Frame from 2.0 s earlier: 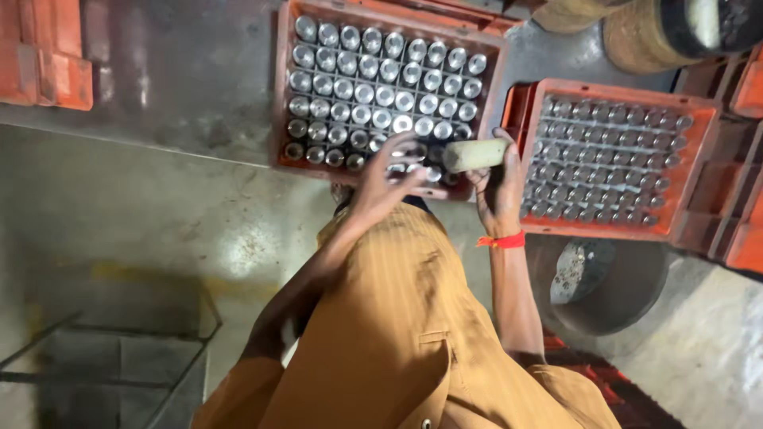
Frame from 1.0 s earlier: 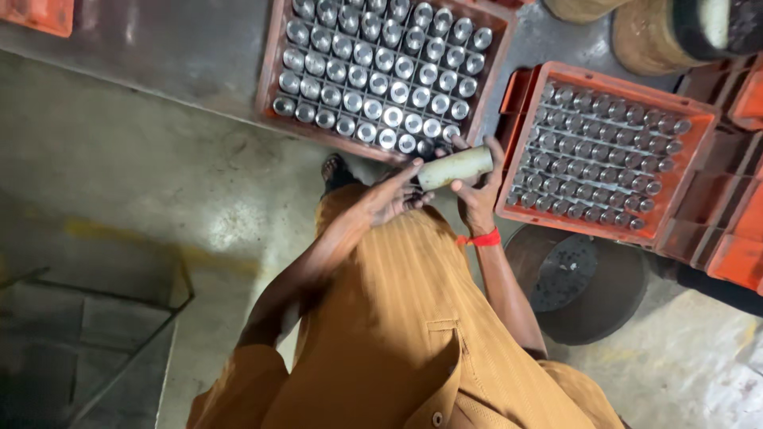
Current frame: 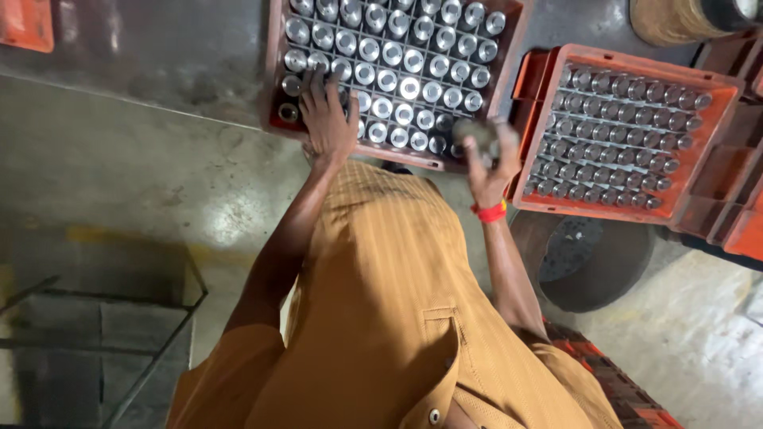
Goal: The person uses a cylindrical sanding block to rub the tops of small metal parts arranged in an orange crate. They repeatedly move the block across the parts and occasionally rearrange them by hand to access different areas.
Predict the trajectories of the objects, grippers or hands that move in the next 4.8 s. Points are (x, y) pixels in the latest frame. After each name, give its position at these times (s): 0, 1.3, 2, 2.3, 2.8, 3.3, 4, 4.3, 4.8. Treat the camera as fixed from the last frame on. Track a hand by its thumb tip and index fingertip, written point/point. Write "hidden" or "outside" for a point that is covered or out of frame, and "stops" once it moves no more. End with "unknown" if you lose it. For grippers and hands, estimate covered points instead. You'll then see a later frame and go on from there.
pale cylindrical sanding block: (477, 135) (503, 78) (479, 41) (503, 40) (516, 13) outside (480, 27) (478, 42) (451, 12)
left hand: (353, 94)/(338, 72) (348, 93)/(331, 75) (345, 89)/(332, 75) (347, 87)/(334, 74) (353, 85)/(340, 73) (355, 89)/(345, 76) (362, 96)/(351, 84) (356, 99)/(347, 85) (278, 60)/(243, 48)
right hand: (466, 137)/(489, 120) (492, 82)/(525, 52) (470, 38)/outside (494, 35)/outside (511, 2)/outside outside (473, 31)/outside (466, 45)/(507, 14) (439, 3)/outside

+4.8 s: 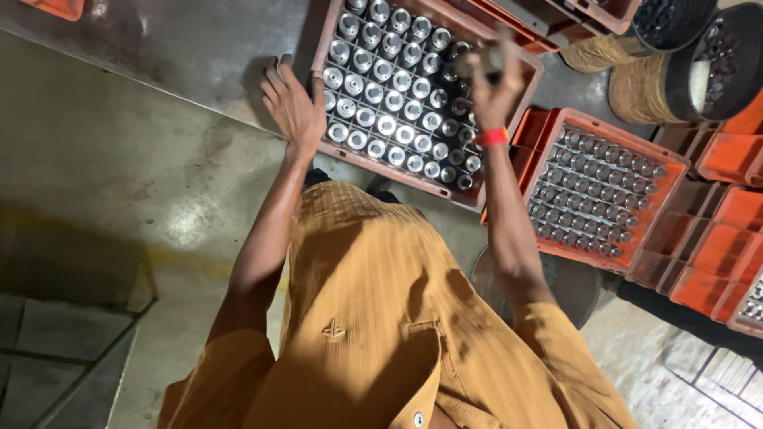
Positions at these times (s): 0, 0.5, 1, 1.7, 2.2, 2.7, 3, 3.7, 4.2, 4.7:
pale cylindrical sanding block: (480, 62) (474, 130) (453, 160) (444, 165) (437, 124) (433, 130) (454, 107) (451, 84) (453, 67) (470, 52)
bunch of small black caps: (278, 64) (282, 72) (279, 82) (277, 94) (288, 92) (294, 94) (295, 94) (285, 95) stops
left hand: (317, 73)/(286, 56) (326, 72)/(290, 59) (312, 79)/(286, 71) (286, 82)/(281, 86) (306, 90)/(293, 88) (312, 94)/(301, 88) (313, 94)/(302, 87) (304, 96)/(292, 90) stops
right hand: (471, 52)/(500, 25) (464, 128)/(490, 106) (458, 153)/(482, 138) (429, 174)/(452, 157) (421, 131)/(445, 112) (416, 137)/(446, 118) (442, 106)/(471, 88) (441, 81)/(471, 55) (452, 58)/(478, 30) (464, 41)/(495, 13)

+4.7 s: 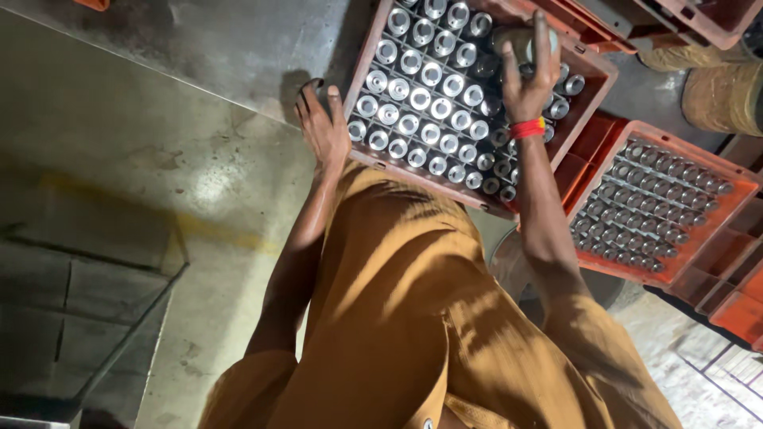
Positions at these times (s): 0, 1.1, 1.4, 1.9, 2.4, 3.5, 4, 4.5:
pale cylindrical sanding block: (531, 45) (468, 48) (429, 67) (426, 106) (439, 131) (399, 115) (417, 52) outside
bunch of small black caps: (315, 89) (337, 96) stops
left hand: (333, 89)/(319, 80) (355, 106)/(345, 90) (358, 101)/(345, 82) (352, 95)/(341, 82) (352, 94)/(344, 82) (346, 90)/(343, 79) stops
right hand: (524, 32)/(568, 1) (451, 50)/(482, 17) (412, 66)/(433, 33) (413, 110)/(427, 81) (430, 135)/(462, 117) (380, 118)/(395, 94) (399, 52)/(426, 20) outside

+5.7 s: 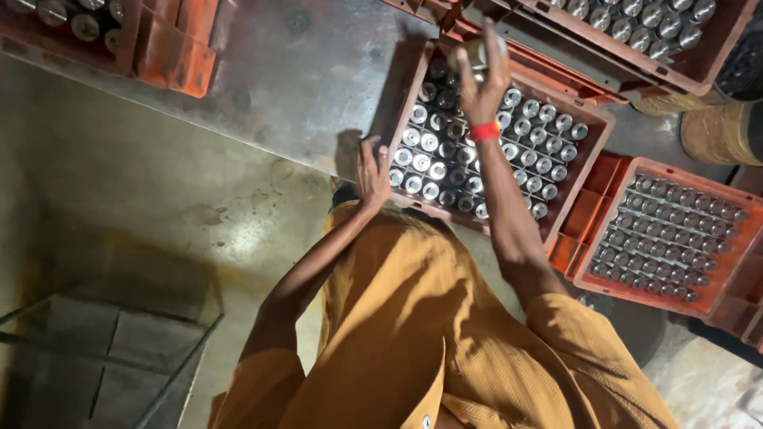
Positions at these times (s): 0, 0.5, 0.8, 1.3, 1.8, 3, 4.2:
pale cylindrical sanding block: (473, 56) (518, 149) outside (702, 39) (702, 39) hidden hidden
bunch of small black caps: (372, 144) (349, 147) (343, 145) (343, 145) (347, 142) (374, 156) (402, 179)
handful of small black caps: hidden hidden hidden (728, 48) outside (422, 138) (425, 180)
left hand: (384, 144)/(377, 133) (361, 147)/(352, 136) (352, 146)/(345, 135) (353, 137)/(344, 129) (362, 134)/(346, 123) (379, 146)/(386, 143) (407, 169)/(408, 161)
right hand: (455, 43)/(482, 10) (508, 148)/(550, 128) outside (685, 64)/(719, 32) outside (420, 146)/(416, 135) (423, 172)/(418, 171)

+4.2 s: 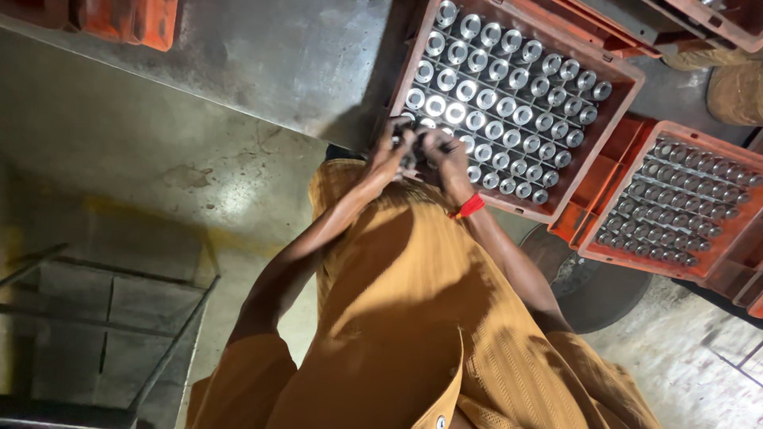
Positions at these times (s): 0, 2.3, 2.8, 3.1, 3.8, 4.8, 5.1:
pale cylindrical sanding block: hidden hidden (480, 149) (439, 130) (452, 90) (469, 56) (483, 24)
bunch of small black caps: (404, 143) hidden hidden (375, 99) (381, 91) (376, 94) (373, 91)
left hand: (409, 133)/(410, 122) (414, 42)/(383, 52) (411, 56)/(387, 44) (399, 100)/(381, 79) (404, 104)/(386, 82) (398, 104)/(383, 83) (396, 103)/(382, 83)

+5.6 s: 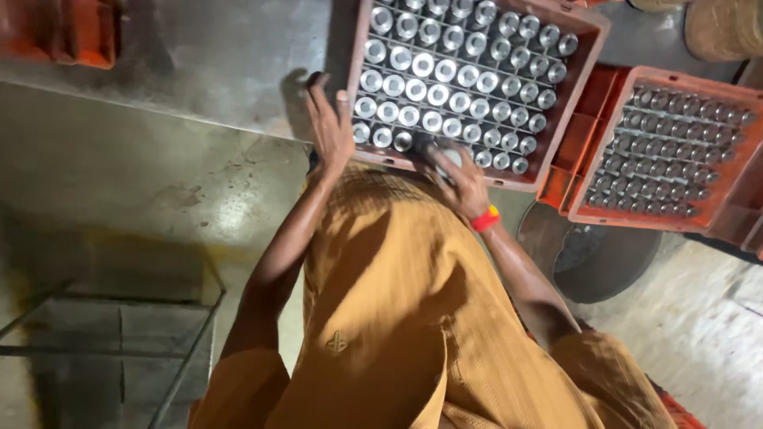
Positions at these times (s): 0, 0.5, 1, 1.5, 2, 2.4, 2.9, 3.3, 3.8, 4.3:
pale cylindrical sanding block: (441, 161) (535, 103) (538, 160) (596, 41) (536, 54) (602, 146) outside hidden hidden hidden
bunch of small black caps: (320, 83) (302, 85) (279, 93) (277, 93) (276, 91) (271, 88) (282, 92) (284, 90) (293, 87) hidden
left hand: (340, 91)/(324, 73) (322, 90)/(303, 73) (292, 90)/(273, 80) (289, 81)/(270, 77) (289, 86)/(275, 78) (281, 82)/(267, 80) (291, 79)/(277, 75) (294, 78)/(282, 75) (312, 86)/(298, 71) (354, 84)/(348, 64)
right hand: (433, 164)/(436, 144) (492, 101)/(517, 77) (490, 167)/(493, 141) (548, 29)/(576, 0) (491, 71)/(504, 41) (554, 142)/(592, 122) outside (661, 91)/(650, 87) (483, 152)/(481, 144) (413, 96)/(417, 78)

